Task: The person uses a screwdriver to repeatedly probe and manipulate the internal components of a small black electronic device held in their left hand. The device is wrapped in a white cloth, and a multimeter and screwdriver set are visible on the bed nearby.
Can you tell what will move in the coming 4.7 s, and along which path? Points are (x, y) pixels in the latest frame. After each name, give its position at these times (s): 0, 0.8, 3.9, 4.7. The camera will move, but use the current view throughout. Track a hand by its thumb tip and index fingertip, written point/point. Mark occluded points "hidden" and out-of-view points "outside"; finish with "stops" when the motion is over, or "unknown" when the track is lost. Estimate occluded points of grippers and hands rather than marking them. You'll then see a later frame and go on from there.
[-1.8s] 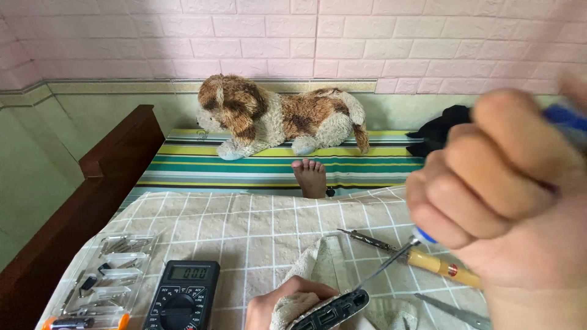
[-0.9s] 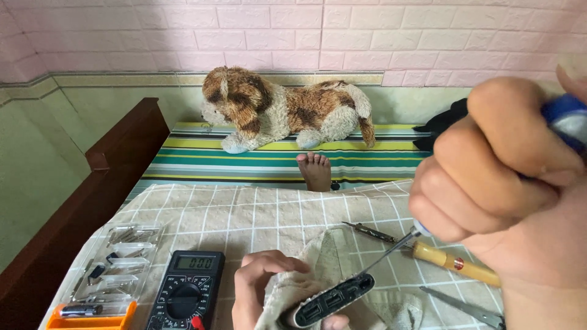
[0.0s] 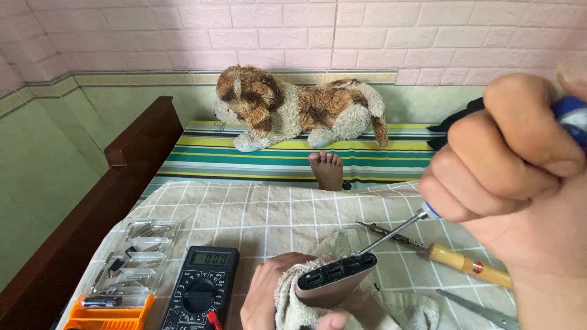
blue-handled screwdriver: (429, 210) (427, 218) (459, 185) (345, 267)
power bank with black port panel: (334, 280) (331, 287) (325, 283) (330, 300)
white cloth: (316, 298) (317, 294) (337, 294) (294, 300)
left hand: (343, 314)/(319, 272) (322, 287)/(306, 272) (323, 299)/(313, 285) (327, 301)/(323, 298)
right hand: (560, 95)/(567, 163) (559, 96)/(566, 173) outside/(376, 197) (314, 326)/(298, 261)

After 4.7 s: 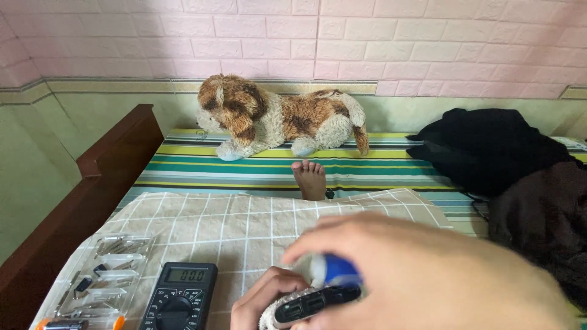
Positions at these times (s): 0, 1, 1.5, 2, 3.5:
blue-handled screwdriver: (330, 271) (386, 228) (388, 224) (423, 209) (399, 196)
power bank with black port panel: (316, 305) (311, 298) (311, 296) (307, 294) (308, 290)
white cloth: (280, 307) (316, 269) (314, 274) (318, 262) (316, 266)
left hand: (313, 306)/(309, 304) (309, 304)/(303, 296) (311, 311)/(303, 294) (340, 297)/(304, 293) (335, 298)/(306, 285)
right hand: outside/(284, 267) (528, 68)/(525, 151) (531, 86)/(514, 163) (551, 68)/(497, 164) (489, 78)/(480, 131)

